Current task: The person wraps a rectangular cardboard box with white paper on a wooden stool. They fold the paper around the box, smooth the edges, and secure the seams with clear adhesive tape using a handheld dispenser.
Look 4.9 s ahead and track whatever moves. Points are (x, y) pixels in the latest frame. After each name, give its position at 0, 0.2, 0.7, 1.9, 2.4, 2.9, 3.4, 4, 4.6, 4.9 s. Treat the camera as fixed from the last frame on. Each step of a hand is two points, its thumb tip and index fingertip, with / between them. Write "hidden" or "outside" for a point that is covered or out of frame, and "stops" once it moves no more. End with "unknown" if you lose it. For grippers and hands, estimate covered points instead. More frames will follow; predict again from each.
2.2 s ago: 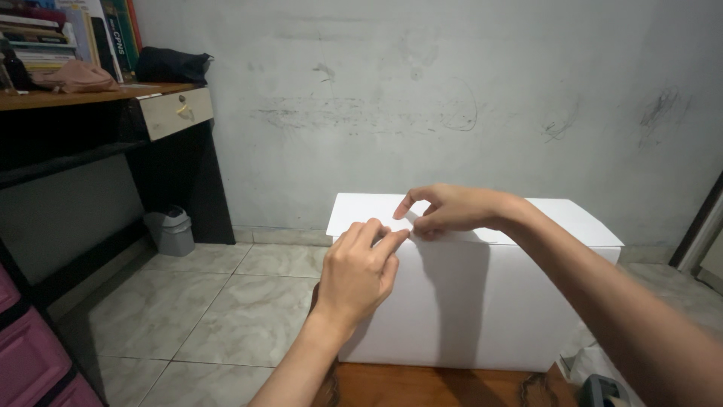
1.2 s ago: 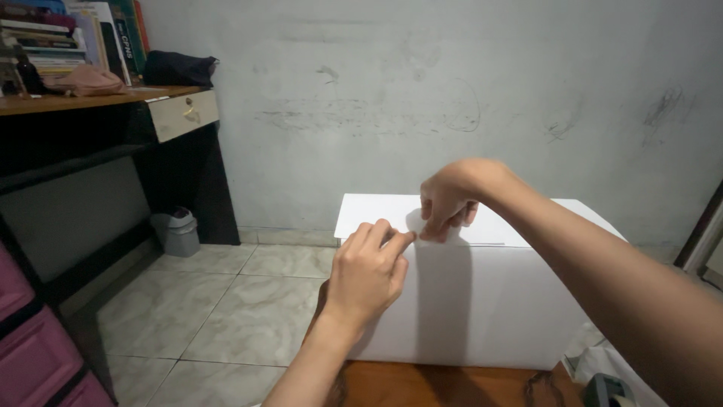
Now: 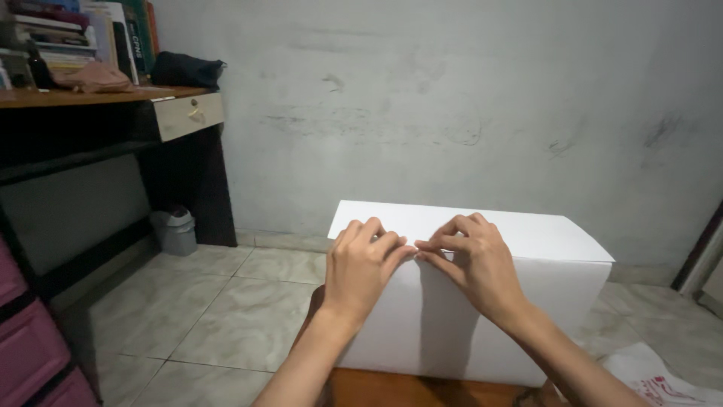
cardboard box wrapped in white paper: (463, 296) (459, 291) (447, 283) (437, 293) (390, 326) (384, 328) (398, 320) stops
left hand: (413, 251)/(397, 244) (411, 248)/(398, 241) (372, 255)/(315, 257) (405, 231)/(387, 278) (294, 303)/(328, 305) (309, 311)/(329, 321) (324, 286)/(315, 296) (401, 290)/(392, 265) (392, 262)/(385, 243) (391, 268)/(377, 247)
right hand: (423, 256)/(422, 245) (434, 257)/(431, 246) (574, 250)/(546, 258) (581, 315)/(537, 306) (471, 371)/(485, 351) (509, 319)/(492, 311) (473, 335)/(484, 310) (409, 287)/(408, 264) (397, 256)/(409, 238) (395, 258)/(413, 239)

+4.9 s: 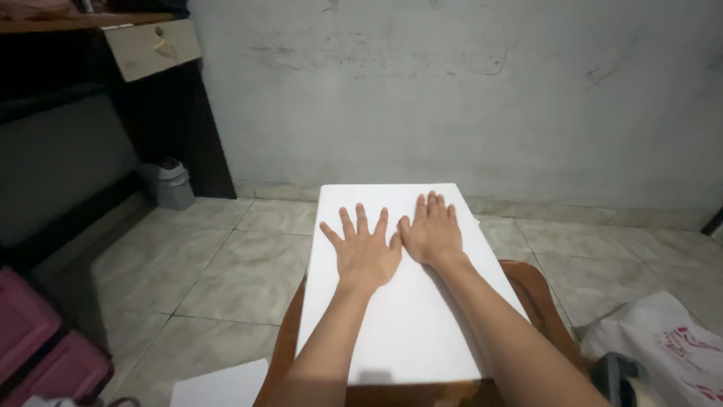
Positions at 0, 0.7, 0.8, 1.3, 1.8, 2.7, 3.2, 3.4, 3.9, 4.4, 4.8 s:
cardboard box wrapped in white paper: (402, 288) (407, 305) (405, 315) (417, 314) (406, 286) (395, 278) (406, 273) (402, 272) (395, 277) (417, 290) (418, 288)
left hand: (398, 233)/(382, 208) (373, 306)/(320, 271) (353, 314)/(308, 286) (315, 350)/(313, 335) (291, 300)/(305, 303) (274, 297)/(236, 293) (439, 375)/(428, 332) (439, 377)/(426, 332) (260, 259)/(273, 261) (296, 266)/(318, 256) (318, 247)/(341, 238)
right hand: (404, 219)/(425, 195) (438, 279)/(473, 249) (458, 294)/(503, 269) (557, 350)/(524, 330) (529, 291)/(498, 279) (498, 294)/(504, 282) (514, 233)/(478, 229) (510, 221)/(469, 226) (498, 265)/(467, 255) (523, 252)/(499, 250) (494, 236)/(482, 231)

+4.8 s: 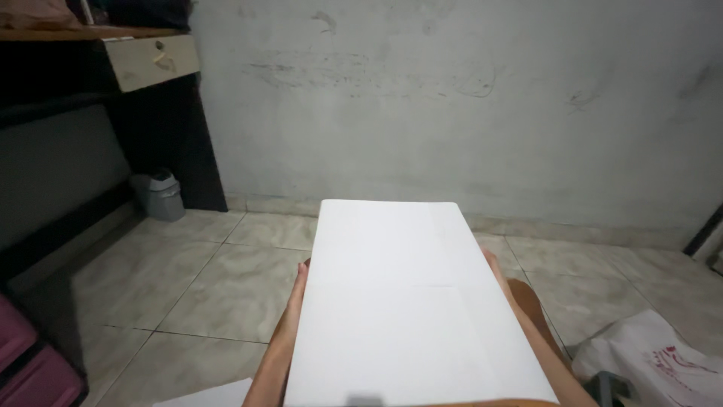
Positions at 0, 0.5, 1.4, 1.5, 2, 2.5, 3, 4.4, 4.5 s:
cardboard box wrapped in white paper: (404, 308) (407, 301) (380, 293) (391, 296) (464, 313) (457, 286) (481, 172) stops
white paper sheet: (212, 397) (212, 397) (212, 397) (212, 397) (212, 397) (212, 397) (212, 397) outside outside
left hand: (302, 264)/(326, 254) (334, 223)/(328, 213) (411, 176)/(362, 159) (421, 183)/(372, 162) (387, 208)/(365, 202) (386, 310)/(405, 290) (329, 358)/(345, 346) outside outside
right hand: (483, 253)/(471, 248) (489, 259)/(473, 259) (476, 267)/(457, 267) (474, 270)/(454, 270) (514, 307)/(488, 302) (510, 306)/(483, 300) outside/(451, 376) outside outside

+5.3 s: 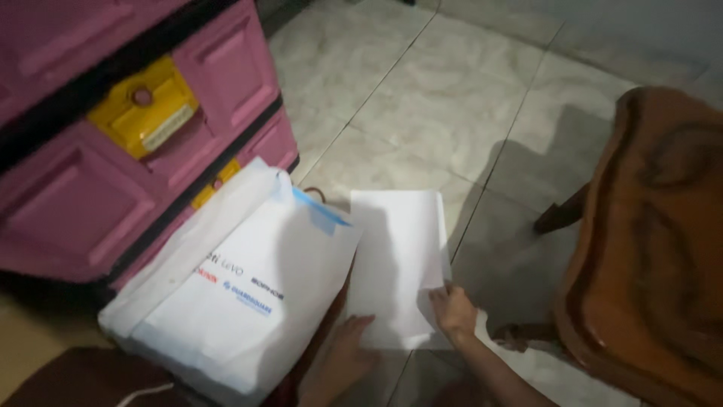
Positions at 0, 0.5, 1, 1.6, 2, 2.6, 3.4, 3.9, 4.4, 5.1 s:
white paper sheet: (398, 267) (424, 192) outside outside outside outside outside outside outside outside
left hand: (375, 355)/(371, 318) (346, 216)/(372, 228) outside outside outside outside unknown
right hand: (427, 291)/(444, 285) (534, 305)/(529, 288) unknown

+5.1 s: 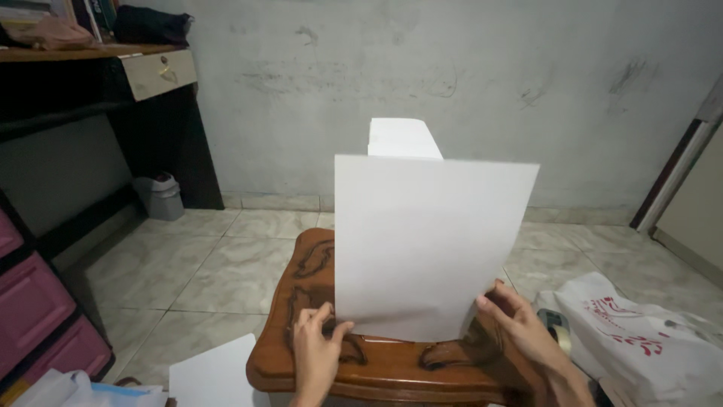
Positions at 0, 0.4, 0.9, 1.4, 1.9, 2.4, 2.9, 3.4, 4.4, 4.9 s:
cardboard box wrapped in white paper: (403, 141) (403, 141) (403, 141) (403, 141) (410, 166) (407, 145) (409, 147) (415, 219) (423, 229) (429, 237)
white paper sheet: (420, 246) (406, 259) (428, 289) (409, 290) (387, 271) (394, 263) (418, 256) (411, 327) (406, 404) outside
left hand: (350, 324)/(330, 307) (356, 331)/(341, 310) (346, 330)/(350, 310) (347, 302)/(355, 290) (378, 303)/(387, 297) (376, 272)/(386, 283) (373, 255)/(384, 275) (368, 226)/(392, 268) (365, 242)/(396, 289) (361, 245)/(403, 278)
right hand: (479, 299)/(468, 291) (470, 294)/(462, 296) (486, 328)/(477, 318) (479, 297)/(474, 303) (458, 287)/(451, 294) (466, 277)/(457, 285) (489, 300)/(483, 298) (480, 318)/(481, 307) (453, 377)/(460, 356) (456, 393)/(446, 368)

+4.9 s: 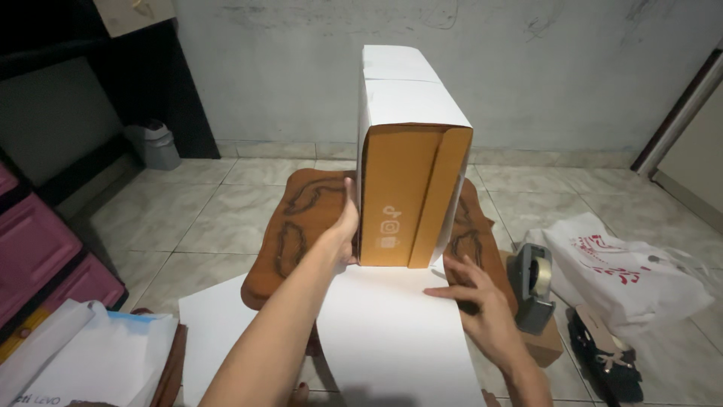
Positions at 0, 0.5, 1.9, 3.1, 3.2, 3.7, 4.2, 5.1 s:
cardboard box wrapped in white paper: (411, 161) (402, 107) stops
white paper sheet: (395, 333) (411, 330) (417, 237) (404, 203) (403, 202) (400, 195) (398, 190) (404, 185)
left hand: (348, 177)/(391, 211) (310, 231)/(297, 231) (351, 243)/(351, 236) (404, 145)/(404, 117) (404, 146)/(402, 119) (402, 137)/(386, 128) (398, 124)/(387, 124) (409, 122)/(386, 126)
right hand: (436, 311)/(428, 290) (468, 304)/(457, 285) (485, 208)/(480, 196) (460, 149)/(456, 132) (458, 148)/(458, 135) (458, 143)/(448, 120) (460, 134)/(464, 129) (465, 123)/(473, 135)

